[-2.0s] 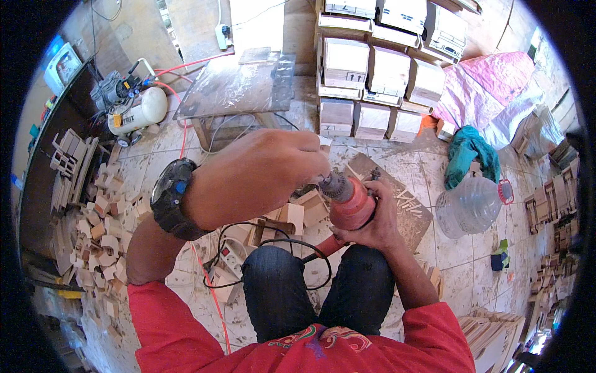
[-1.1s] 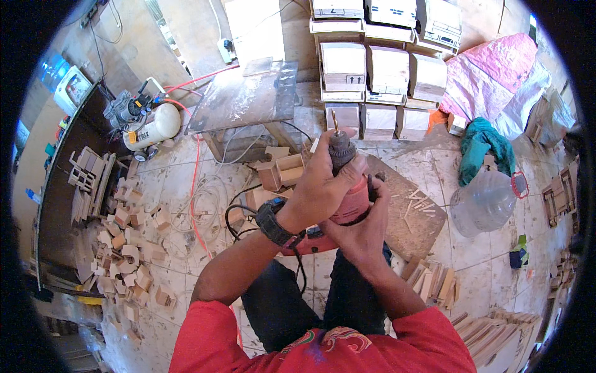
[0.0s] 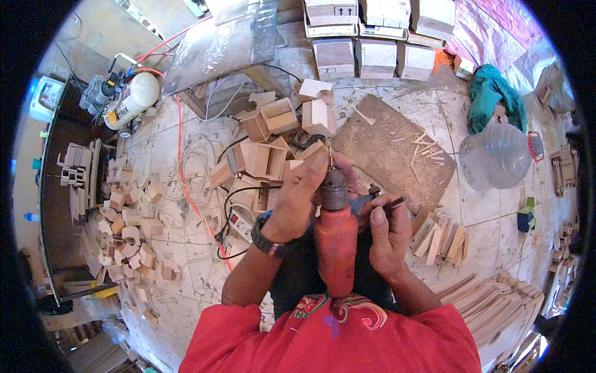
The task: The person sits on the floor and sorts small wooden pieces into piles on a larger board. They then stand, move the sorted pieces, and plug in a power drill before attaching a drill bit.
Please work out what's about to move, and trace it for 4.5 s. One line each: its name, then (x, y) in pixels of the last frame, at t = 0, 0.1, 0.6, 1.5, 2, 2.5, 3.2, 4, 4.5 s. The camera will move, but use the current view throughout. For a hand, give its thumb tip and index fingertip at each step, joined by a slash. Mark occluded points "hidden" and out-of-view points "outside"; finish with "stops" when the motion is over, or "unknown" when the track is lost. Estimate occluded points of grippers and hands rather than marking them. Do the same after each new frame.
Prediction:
black chuck key: (384, 202) (382, 203) (384, 191) (373, 185) (358, 178) (345, 184) (341, 181) (336, 166) (356, 152)
thin gold drill bit: (331, 157) (330, 153) (323, 146) (324, 148) (326, 147) (327, 142) (330, 143) (333, 138) (335, 139)
left hand: (317, 157)/(344, 166) (320, 150)/(341, 161) (313, 136)/(335, 141) (318, 138)/(340, 141) (312, 140)/(341, 141) (333, 193)/(348, 161) (343, 195)/(338, 160) (346, 197)/(343, 161) (346, 197)/(338, 161)
right hand: (376, 210)/(372, 205) (374, 211)/(371, 207) (378, 196)/(380, 177) (382, 190)/(389, 169) (357, 194)/(363, 171) (352, 199)/(354, 175) (362, 195)/(346, 177) (342, 181)/(351, 170) (342, 176)/(351, 159)

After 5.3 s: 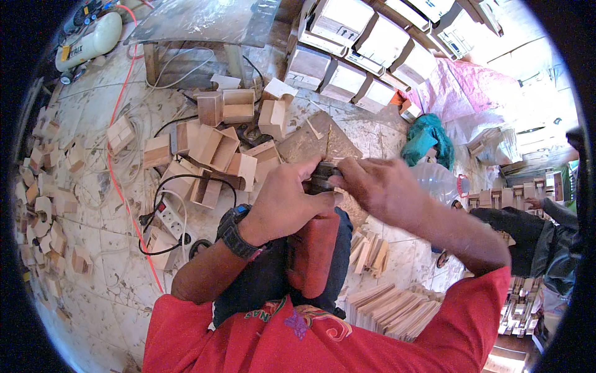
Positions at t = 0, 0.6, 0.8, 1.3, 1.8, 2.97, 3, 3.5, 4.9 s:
black chuck key: (333, 173) (348, 177) (350, 189) (347, 186) (346, 193) (350, 197) (351, 198) (350, 170) (342, 193)
thin gold drill bit: (328, 142) (342, 150) (337, 148) (337, 148) (335, 147) (338, 151) (338, 151) (333, 147) (335, 152)
left hand: (334, 199)/(331, 174) (342, 205)/(336, 176) (341, 204)/(332, 169) (342, 203)/(338, 174) (340, 203)/(333, 170) (347, 206)/(337, 175) (346, 206)/(336, 175) (337, 200)/(331, 167) (338, 206)/(331, 171)
right hand: (343, 189)/(347, 173) (348, 195)/(358, 187) (354, 203)/(361, 182) (359, 201)/(352, 186) (361, 188)/(361, 175) (360, 198)/(350, 176) (362, 198)/(352, 177) (338, 186)/(347, 186) (358, 201)/(353, 180)

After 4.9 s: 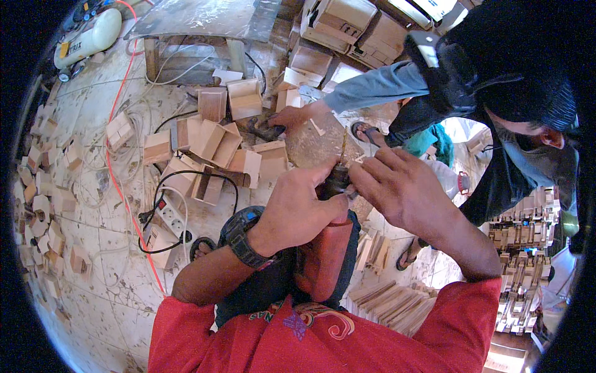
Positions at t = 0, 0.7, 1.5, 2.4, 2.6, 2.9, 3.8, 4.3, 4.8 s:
black chuck key: (350, 187) (379, 175) (355, 192) (352, 160) (379, 162) (371, 181) (351, 187) (351, 184) (367, 178)
left hand: (347, 201)/(338, 166) (343, 198)/(333, 163) (349, 199)/(337, 163) (345, 188)/(335, 165) (343, 189)/(328, 162) (342, 189)/(343, 170) (345, 197)/(349, 181) (344, 201)/(348, 185) (345, 201)/(345, 181)
right hand: (366, 196)/(361, 175) (377, 194)/(381, 171) (371, 193)/(364, 175) (341, 177)/(356, 180) (369, 174)/(377, 172) (363, 189)/(369, 173) (361, 199)/(359, 179) (349, 198)/(358, 184) (371, 176)/(361, 193)

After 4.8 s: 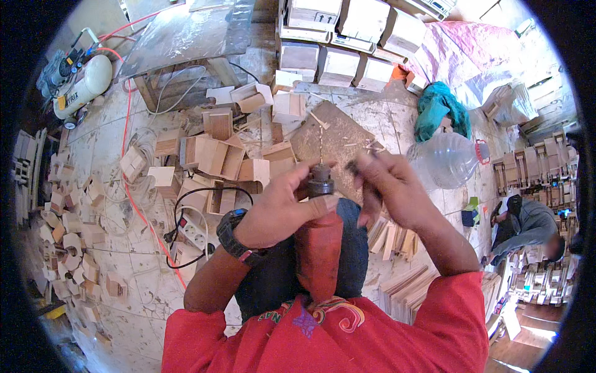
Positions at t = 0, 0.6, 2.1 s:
black chuck key: (355, 168) (334, 187) (333, 187)
left hand: (333, 197)/(335, 175) (337, 202)/(339, 196) (343, 203)/(335, 197)
right hand: (356, 165)/(354, 185) (351, 188)/(344, 172) (345, 204)/(357, 185)

